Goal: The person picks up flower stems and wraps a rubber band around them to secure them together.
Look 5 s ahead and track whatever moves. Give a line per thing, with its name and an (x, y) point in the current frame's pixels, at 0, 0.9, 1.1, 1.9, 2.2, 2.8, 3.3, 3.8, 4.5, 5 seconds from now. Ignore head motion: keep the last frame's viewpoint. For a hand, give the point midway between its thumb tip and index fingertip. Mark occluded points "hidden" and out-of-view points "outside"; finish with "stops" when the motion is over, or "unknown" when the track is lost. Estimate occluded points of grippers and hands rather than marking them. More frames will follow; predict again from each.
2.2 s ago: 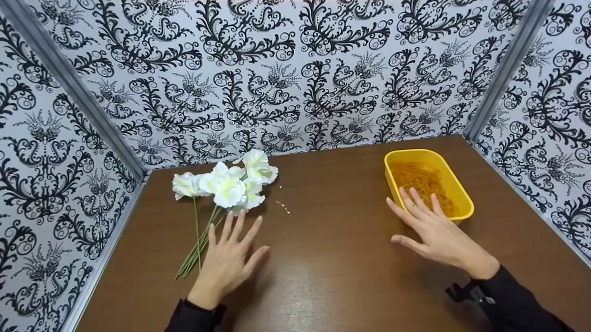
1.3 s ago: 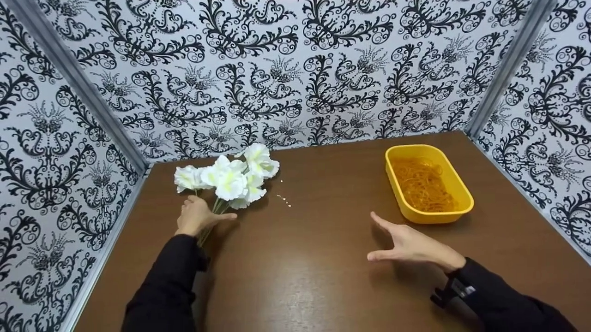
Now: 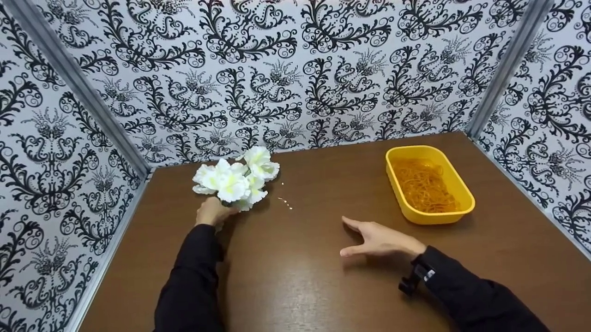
bunch of white flowers: (231, 191) (242, 191) (252, 192) (275, 192) (276, 194) (270, 199) (263, 202) (255, 202) (235, 203) (233, 203)
left hand: (232, 213) (257, 206) (268, 206) (300, 205) (304, 205) (294, 203) (285, 213) (279, 211) (261, 208) (258, 207)
right hand: (344, 237) (331, 245) (329, 246) (323, 252) (326, 246) (328, 260) (325, 262) (327, 263) (359, 211) (425, 174)

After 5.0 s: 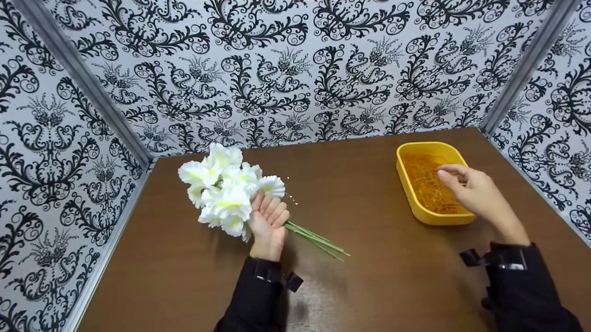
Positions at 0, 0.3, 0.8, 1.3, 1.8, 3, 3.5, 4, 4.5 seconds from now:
orange rubber band: hidden hidden hidden hidden (444, 180) (383, 218) (371, 241) (371, 252) (365, 254)
right hand: (440, 174) (441, 187) (439, 198) (441, 196) (449, 174) (398, 216) (381, 246) (378, 252) (375, 255)

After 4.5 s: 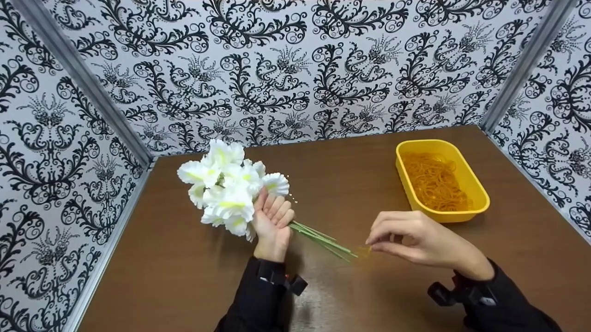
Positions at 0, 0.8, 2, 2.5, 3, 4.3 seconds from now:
bunch of white flowers: (239, 197) (248, 197) (263, 196) (266, 194) (251, 195) (242, 202)
orange rubber band: (364, 251) (352, 253) (337, 237) (339, 242) (330, 251) (343, 236)
left hand: (266, 203) (276, 204) (290, 208) (293, 209) (280, 206) (285, 213)
right hand: (373, 252) (356, 249) (348, 231) (341, 229) (323, 257) (351, 230)

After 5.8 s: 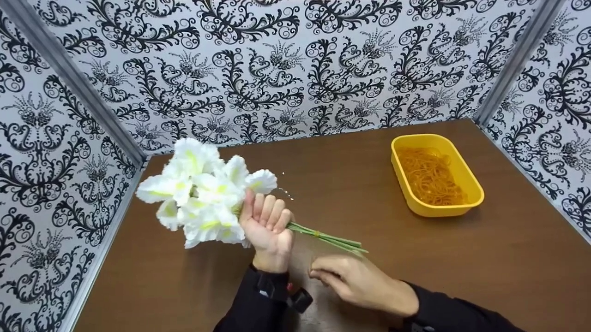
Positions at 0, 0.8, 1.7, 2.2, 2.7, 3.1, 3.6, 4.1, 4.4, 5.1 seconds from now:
bunch of white flowers: (219, 200) (228, 189) (236, 195) (219, 195) (214, 193) (203, 195) (241, 184) (227, 184) (209, 189) (202, 189)
orange rubber band: (316, 240) (335, 232) (329, 248) (314, 242) (313, 243) (320, 244) (336, 254) (329, 250) (322, 243) (325, 243)
left hand: (255, 207) (270, 206) (270, 209) (254, 206) (252, 206) (252, 208) (283, 213) (274, 207) (264, 208) (260, 208)
right hand: (316, 280) (355, 224) (319, 258) (314, 277) (322, 285) (338, 276) (344, 242) (347, 253) (343, 269) (351, 257)

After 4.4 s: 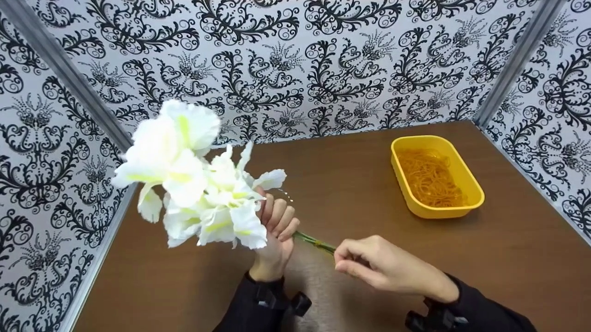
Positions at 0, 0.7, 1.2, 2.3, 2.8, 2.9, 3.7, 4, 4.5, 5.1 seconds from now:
bunch of white flowers: (208, 191) (201, 191) (236, 191) (187, 203) (198, 199) (199, 198) (214, 191) (226, 188) (238, 196) (239, 197)
orange rubber band: (321, 245) (325, 246) (336, 252) (303, 230) (308, 225) (309, 226) (313, 233) (320, 241) (329, 248) (328, 245)
left hand: (263, 210) (259, 211) (275, 213) (232, 207) (237, 204) (238, 203) (248, 201) (259, 202) (273, 207) (271, 206)
right hand: (342, 272) (351, 259) (340, 239) (329, 255) (354, 238) (357, 237) (357, 240) (350, 248) (341, 252) (340, 252)

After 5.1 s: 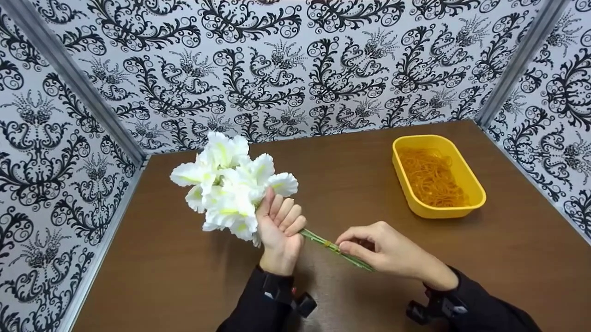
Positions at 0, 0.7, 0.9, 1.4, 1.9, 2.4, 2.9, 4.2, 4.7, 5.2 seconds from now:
bunch of white flowers: (240, 196) (244, 193) (245, 193) (248, 190) (254, 187) (260, 183) (271, 178) (330, 155) (327, 166) (329, 172)
orange rubber band: (329, 244) (330, 249) (331, 249) (330, 253) (331, 256) (330, 259) (333, 259) (340, 233) (339, 237) (338, 242)
left hand: (272, 205) (276, 205) (279, 205) (281, 206) (286, 206) (290, 205) (301, 203) (339, 218) (335, 225) (336, 229)
right hand: (341, 252) (339, 257) (339, 259) (340, 269) (342, 273) (339, 276) (342, 276) (342, 251) (343, 254) (343, 258)

